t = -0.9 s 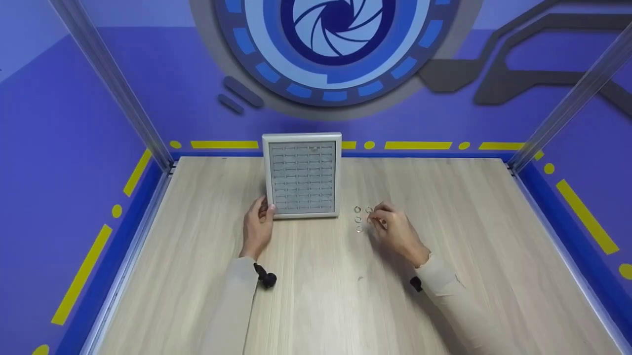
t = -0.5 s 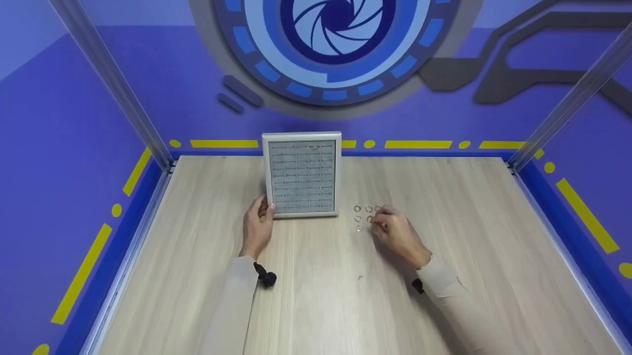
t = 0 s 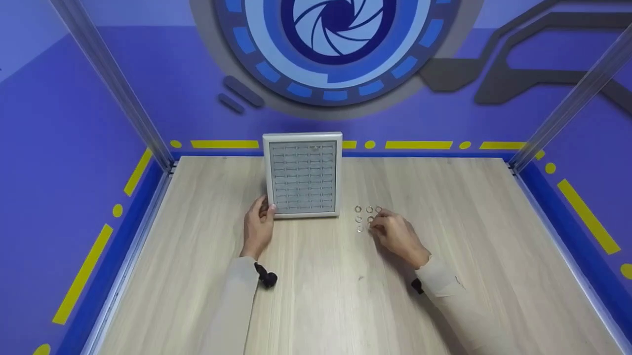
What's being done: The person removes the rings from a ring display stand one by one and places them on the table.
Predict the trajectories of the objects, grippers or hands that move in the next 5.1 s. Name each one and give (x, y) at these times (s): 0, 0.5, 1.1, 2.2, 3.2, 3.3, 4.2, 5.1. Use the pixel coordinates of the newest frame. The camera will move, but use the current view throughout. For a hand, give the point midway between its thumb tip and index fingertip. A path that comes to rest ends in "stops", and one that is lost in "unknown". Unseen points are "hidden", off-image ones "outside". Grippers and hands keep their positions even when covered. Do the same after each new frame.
right hand: (375, 232) (376, 233) (377, 233) (362, 213) (340, 183) (338, 181) (322, 155) (320, 152)

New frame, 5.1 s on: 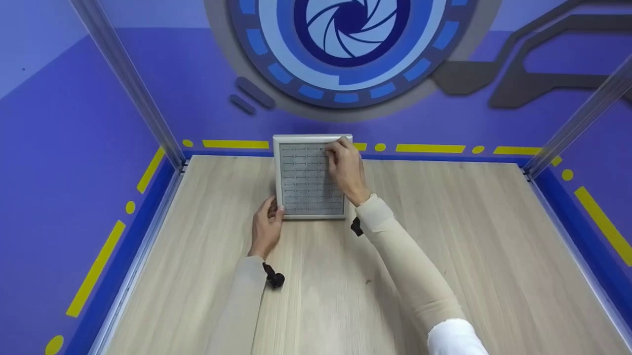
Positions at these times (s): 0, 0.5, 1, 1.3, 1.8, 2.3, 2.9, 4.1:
small metal ring: (324, 151) (325, 150) (330, 153) (335, 158) (344, 169) (363, 185) (379, 202) (390, 231)
right hand: (330, 154) (333, 155) (335, 157) (340, 161) (351, 173) (371, 191) (387, 208) (393, 235)

